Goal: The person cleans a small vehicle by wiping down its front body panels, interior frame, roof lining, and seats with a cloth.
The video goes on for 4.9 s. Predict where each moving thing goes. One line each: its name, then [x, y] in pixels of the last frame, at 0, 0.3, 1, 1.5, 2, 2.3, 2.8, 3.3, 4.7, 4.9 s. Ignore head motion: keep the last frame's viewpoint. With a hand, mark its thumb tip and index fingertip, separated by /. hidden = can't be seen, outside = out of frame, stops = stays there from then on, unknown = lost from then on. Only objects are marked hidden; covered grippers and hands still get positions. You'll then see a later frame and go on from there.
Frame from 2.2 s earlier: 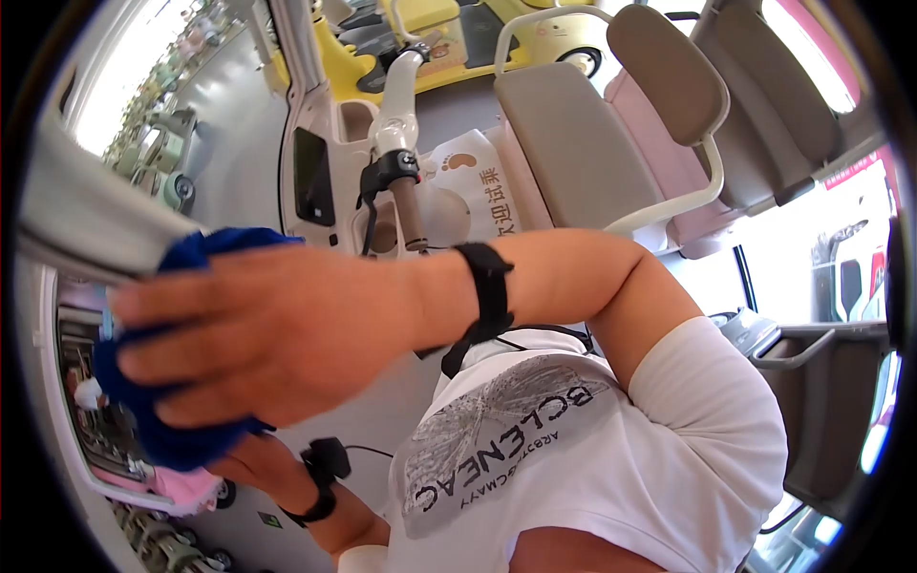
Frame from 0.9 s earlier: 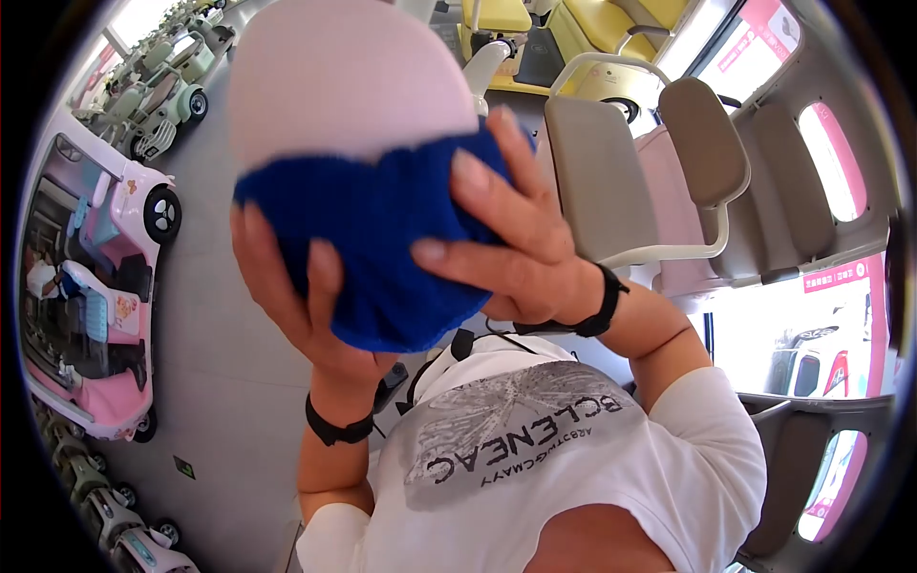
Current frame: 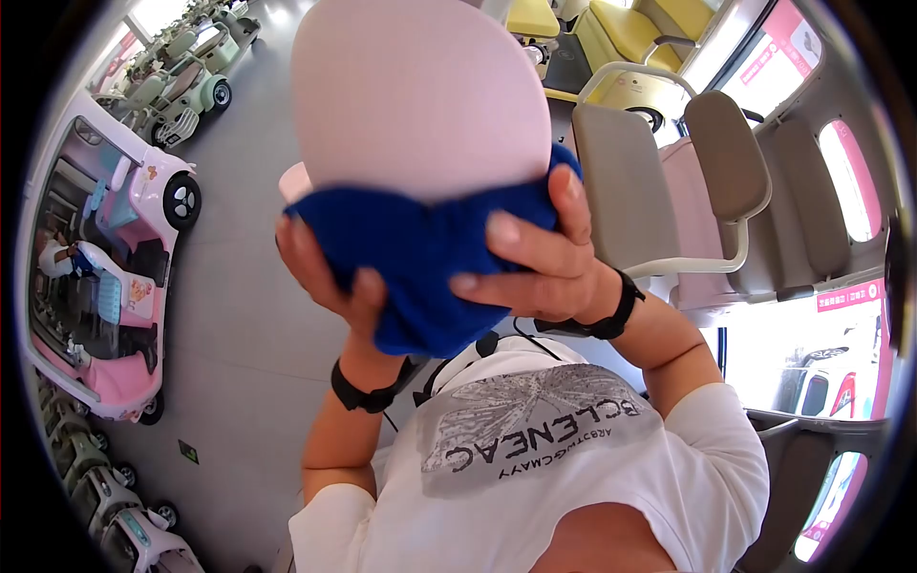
blue cleaning cloth: [423, 261] [408, 206] [346, 134] [449, 287] [534, 212] [514, 169] [516, 185] [540, 248] [674, 271] [660, 273]
left hand: [382, 286]/[322, 237] [436, 270]/[294, 182] [329, 248]/[272, 182] [433, 300]/[406, 296] [516, 228]/[533, 201] [509, 193]/[503, 161] [510, 184]/[511, 153] [532, 244]/[548, 220] [646, 281]/[651, 262] [631, 282]/[636, 270]
right hand: [468, 261]/[447, 273] [439, 278]/[428, 241] [440, 215]/[444, 159] [515, 304]/[503, 306] [558, 238]/[546, 212] [534, 191]/[523, 168] [530, 190]/[523, 176] [554, 255]/[543, 249] [665, 275]/[669, 254] [659, 282]/[660, 261]

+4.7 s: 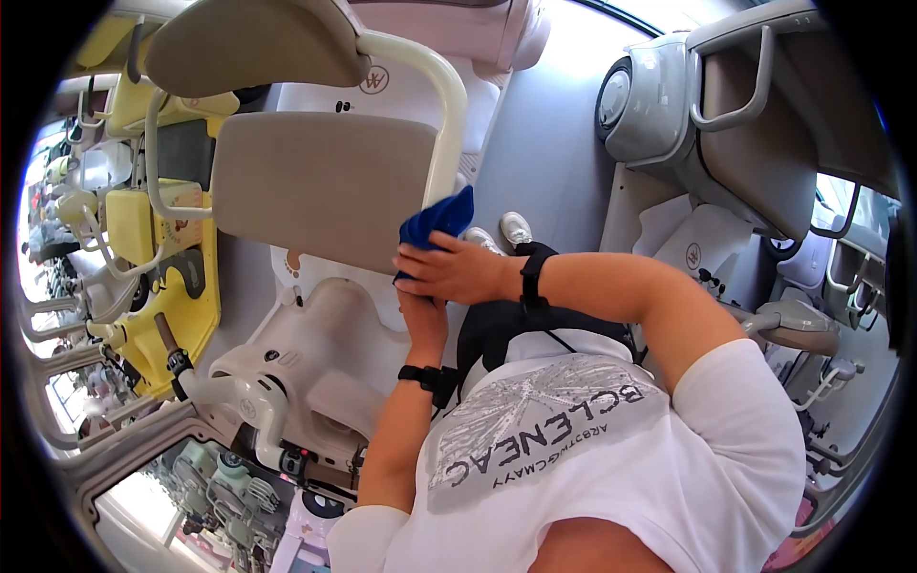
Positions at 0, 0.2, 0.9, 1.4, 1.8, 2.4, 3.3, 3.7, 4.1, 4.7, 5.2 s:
blue cleaning cloth: [434, 226] [434, 242] [426, 115] [402, 75] [439, 127] [437, 141] [429, 137] outside outside outside outside
left hand: [439, 280]/[414, 261] [438, 286]/[423, 265] [464, 159]/[419, 148] [439, 72]/[413, 88] [456, 187]/[418, 160] [456, 182]/[419, 160] [406, 202]/[382, 164] outside outside outside [357, 4]/outside
right hand: [435, 284]/[402, 282] [443, 288]/[411, 291] [435, 107]/[412, 96] [380, 61]/[355, 62] [454, 129]/[430, 107] [443, 137]/[422, 122] [466, 117]/[420, 98] outside outside outside/[286, 6] [377, 9]/[345, 0]

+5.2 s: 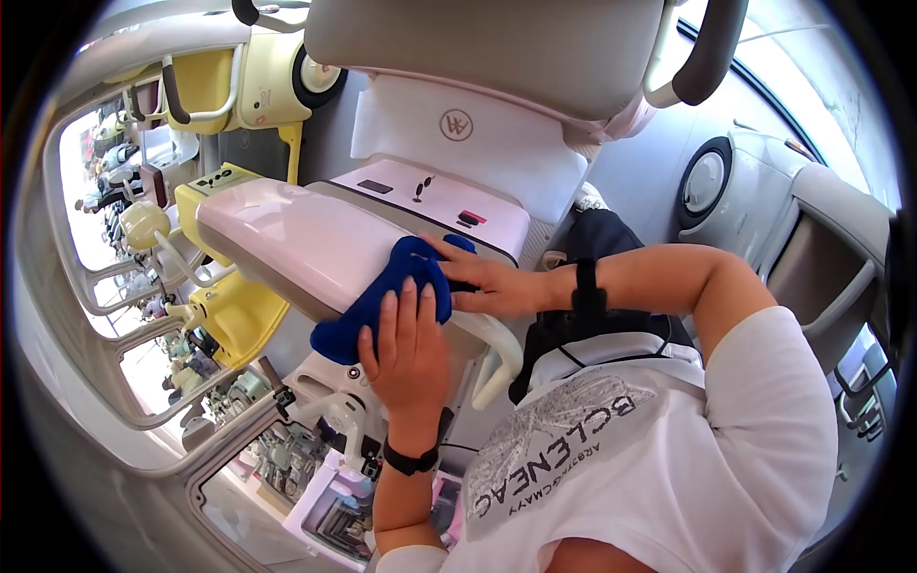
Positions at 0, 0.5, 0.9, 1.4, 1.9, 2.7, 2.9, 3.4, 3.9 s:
blue cleaning cloth: [398, 289] [285, 225] [340, 256] [264, 237] [236, 217] [255, 216] [282, 242] [303, 280] [211, 231]
left hand: [430, 324]/[422, 289] [262, 248]/[255, 216] [346, 305]/[327, 263] [246, 253]/[234, 217] [207, 212]/[206, 187] [227, 233]/[220, 205] [273, 276]/[250, 240] [339, 342]/[311, 309] [217, 257]/[228, 246]
right hand: [451, 303]/[416, 266] [307, 233]/[300, 204] [392, 271]/[360, 228] [271, 215]/[265, 200] [231, 188]/[230, 184] [298, 212]/[294, 203] [340, 248]/[313, 220] [321, 295]/[274, 286] [214, 225]/[196, 221]

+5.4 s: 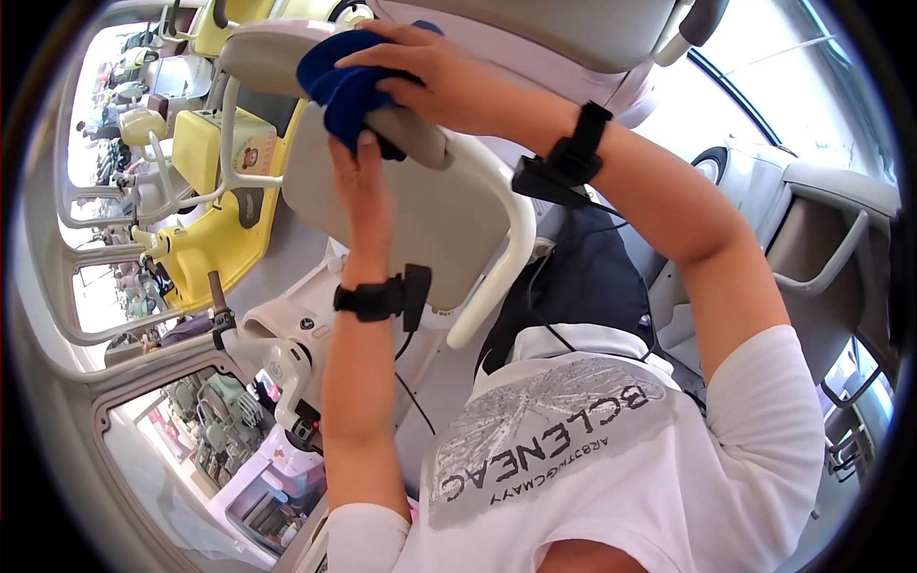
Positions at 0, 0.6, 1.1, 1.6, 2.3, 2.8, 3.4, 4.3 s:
blue cleaning cloth: [348, 89] [488, 234] [471, 176] [490, 209] [460, 320] [483, 294] [482, 286] [498, 237]
left hand: [367, 131]/[350, 106] [487, 300]/[478, 271] [515, 225]/[485, 195] [503, 268]/[492, 253] [453, 359]/[441, 340] [472, 334]/[457, 310] [478, 336]/[456, 308] [500, 307]/[476, 270]
right hand: [387, 84]/[344, 66] [518, 232]/[476, 218] [481, 173]/[442, 162] [514, 218]/[475, 207] [479, 325]/[448, 346] [514, 314]/[491, 328] [513, 302]/[472, 327] [540, 257]/[502, 281]

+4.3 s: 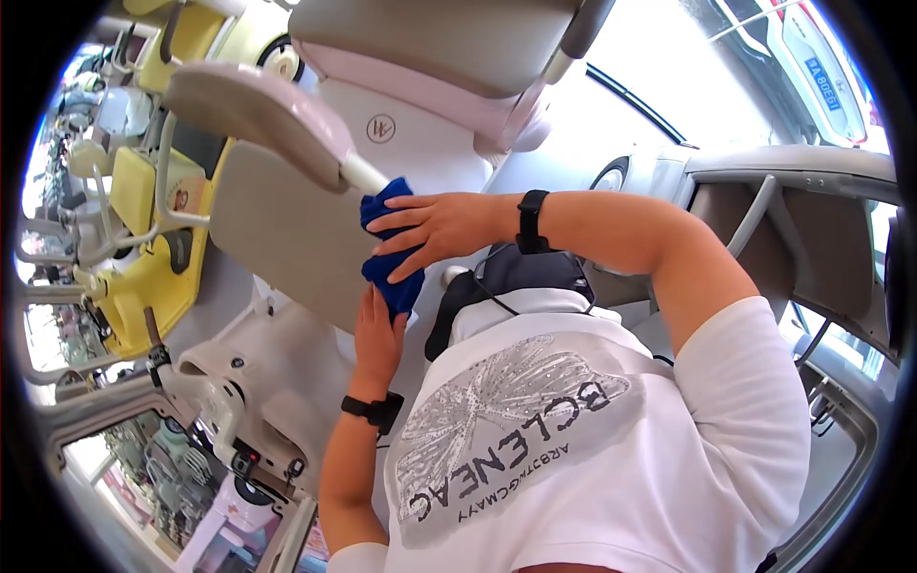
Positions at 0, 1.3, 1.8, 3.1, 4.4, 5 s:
blue cleaning cloth: [391, 246] [620, 13] [605, 15] [584, 25] outside outside
left hand: [403, 315]/[377, 281] [604, 32]/[596, 14] [594, 42]/[588, 19] [561, 57]/[557, 38] outside unknown
right hand: [427, 258]/[393, 280] [634, 22]/outside [614, 21]/outside [608, 32]/[596, 10] outside unknown

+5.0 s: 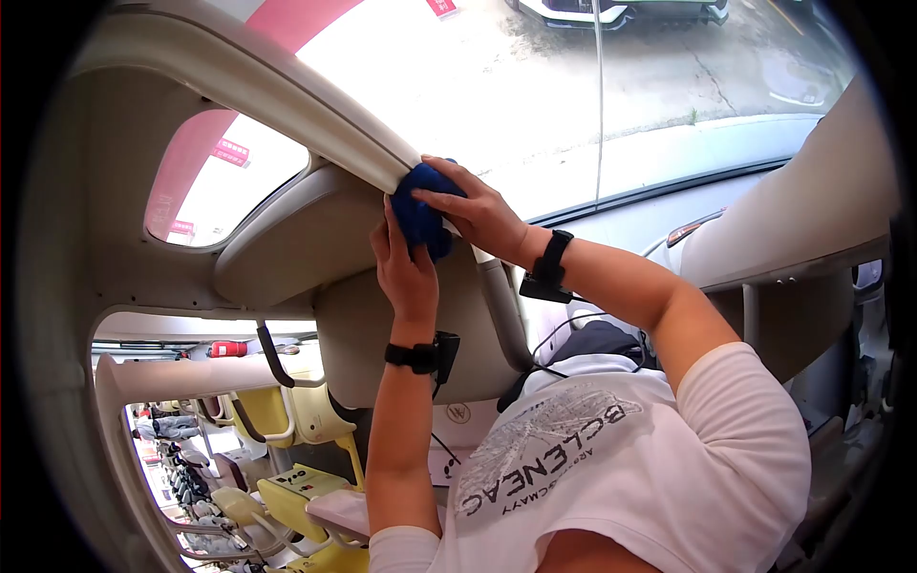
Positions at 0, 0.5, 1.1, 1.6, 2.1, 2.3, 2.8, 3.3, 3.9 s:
blue cleaning cloth: [424, 208] [187, 81] [388, 184] [315, 139] [358, 161] [407, 192] [454, 225] [438, 198] [403, 152]
left hand: [417, 241]/[387, 199] [198, 119]/[166, 106] [392, 213]/[359, 178] [340, 177]/[287, 151] [395, 203]/[353, 172] [431, 218]/[398, 191] [469, 237]/[444, 221] [413, 250]/[406, 213] [420, 164]/[416, 123]
right hand: [444, 209]/[412, 195] [211, 66]/[158, 64] [410, 189]/[379, 178] [339, 121]/[290, 120] [394, 154]/[348, 155] [436, 193]/[404, 192] [478, 231]/[454, 229] [473, 178]/[451, 164] [416, 141]/[398, 140]

